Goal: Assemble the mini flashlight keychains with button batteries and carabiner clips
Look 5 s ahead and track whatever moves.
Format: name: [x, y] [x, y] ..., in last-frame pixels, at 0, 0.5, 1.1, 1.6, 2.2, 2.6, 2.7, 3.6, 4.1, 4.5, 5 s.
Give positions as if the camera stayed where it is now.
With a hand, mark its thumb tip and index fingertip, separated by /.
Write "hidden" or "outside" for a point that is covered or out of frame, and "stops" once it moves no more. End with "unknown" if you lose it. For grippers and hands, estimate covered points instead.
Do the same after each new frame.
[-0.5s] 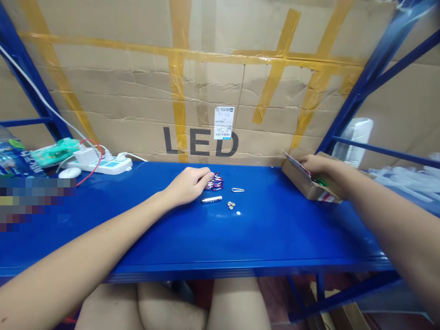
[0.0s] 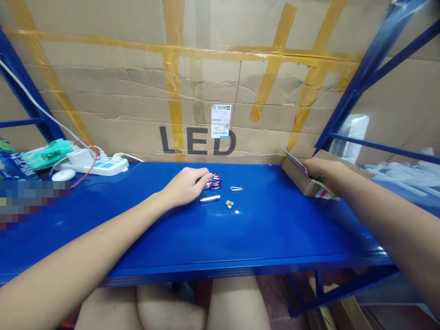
left hand: [212, 175]/[204, 187] [213, 175]/[204, 187] [217, 203]/[215, 198] [210, 201]/[210, 200] [210, 200]/[210, 200] [210, 200]/[210, 200] [210, 200]/[210, 200] [211, 201]/[210, 200] [222, 202]/[225, 204] [224, 205]/[225, 207] [222, 200]/[221, 203]

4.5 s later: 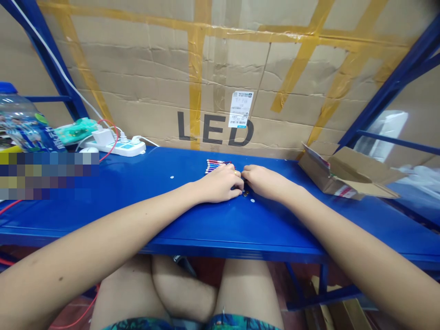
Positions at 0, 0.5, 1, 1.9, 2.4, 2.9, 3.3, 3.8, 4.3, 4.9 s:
silver button battery: hidden hidden hidden hidden [245, 176] [245, 176] [241, 176] [234, 175] [234, 177] hidden
left hand: [241, 191]/[241, 193] [240, 186]/[237, 189] [235, 175]/[232, 182] [224, 184]/[217, 189] unknown
right hand: [246, 182]/[246, 185] [246, 177]/[244, 183] [247, 183]/[242, 185] [246, 174]/[244, 176] [247, 177]/[245, 178] [247, 178]/[246, 180] [243, 176]/[239, 178] [238, 175]/[233, 176] [237, 175]/[232, 178] [243, 176]/[238, 174]

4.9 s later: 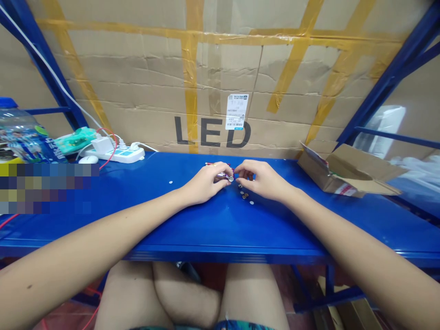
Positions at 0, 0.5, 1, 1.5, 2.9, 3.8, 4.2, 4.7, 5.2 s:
silver button battery: [242, 192] [242, 195] [232, 178] hidden hidden hidden hidden hidden hidden
left hand: [230, 181]/[233, 179] [227, 182]/[230, 181] [229, 182]/[233, 180] [229, 181]/[230, 179] [228, 181]/[230, 180] [232, 178]/[230, 180] [231, 180]/[229, 178] [231, 181]/[230, 188] [234, 185]/[232, 187]
right hand: [240, 178]/[235, 177] [246, 197]/[242, 199] [236, 180]/[228, 178] [248, 187]/[246, 189] [245, 184]/[238, 188] [236, 178]/[233, 182] [237, 180]/[235, 186] [236, 183]/[235, 188] [238, 184]/[244, 193]

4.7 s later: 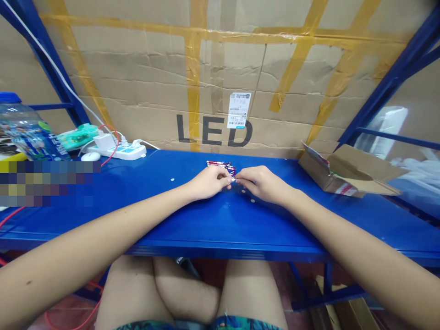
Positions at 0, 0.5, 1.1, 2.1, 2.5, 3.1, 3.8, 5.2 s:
right hand: [238, 181]/[236, 186] [240, 182]/[245, 191] [240, 181]/[244, 190] [243, 182]/[244, 191] [243, 180]/[240, 188] [245, 182]/[245, 192] stops

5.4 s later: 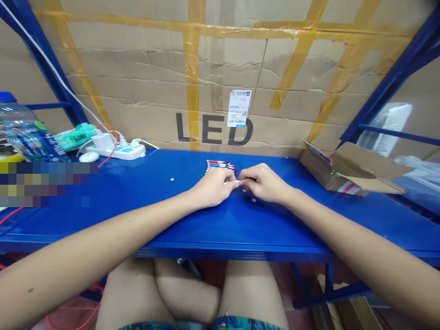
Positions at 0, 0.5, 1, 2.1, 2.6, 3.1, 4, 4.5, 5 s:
silver mini flashlight body: [233, 182] [233, 180] [232, 182] [236, 177] [234, 183] [235, 180] [236, 180] [226, 172] [227, 173]
silver flashlight end cap: [240, 182] [240, 180] [239, 182] [242, 177] [239, 183] [242, 180] [242, 179] [246, 163] hidden
left hand: [240, 183]/[234, 189] [236, 183]/[235, 184] [237, 182]/[236, 186] [234, 174]/[236, 183] [237, 183]/[234, 190] [238, 182]/[234, 187] [237, 184]/[237, 185] [237, 168]/[236, 172] [238, 172]/[236, 175]
right hand: [245, 181]/[246, 190] [246, 180]/[245, 188] [243, 182]/[246, 189] [247, 175]/[243, 183] [248, 181]/[245, 191] [244, 180]/[249, 188] [241, 182]/[251, 187] [244, 167]/[249, 169] [333, 143]/[340, 151]

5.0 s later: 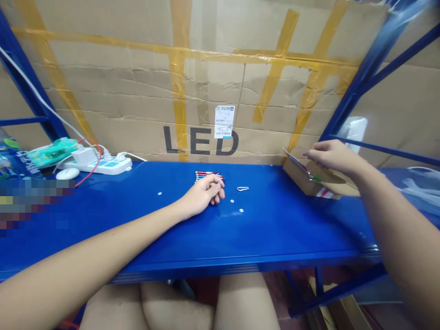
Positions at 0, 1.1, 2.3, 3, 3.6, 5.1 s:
silver mini flashlight body: [214, 186] [213, 184] [215, 182] [217, 188] [219, 192] [220, 194]
purple flashlight end cap: hidden hidden [223, 178] [224, 186] [226, 191] [225, 194]
left hand: [225, 184]/[223, 188] [227, 182]/[222, 187] [223, 184]/[219, 184] [219, 184]/[218, 197] [223, 192]/[222, 197] [220, 192]/[222, 193]

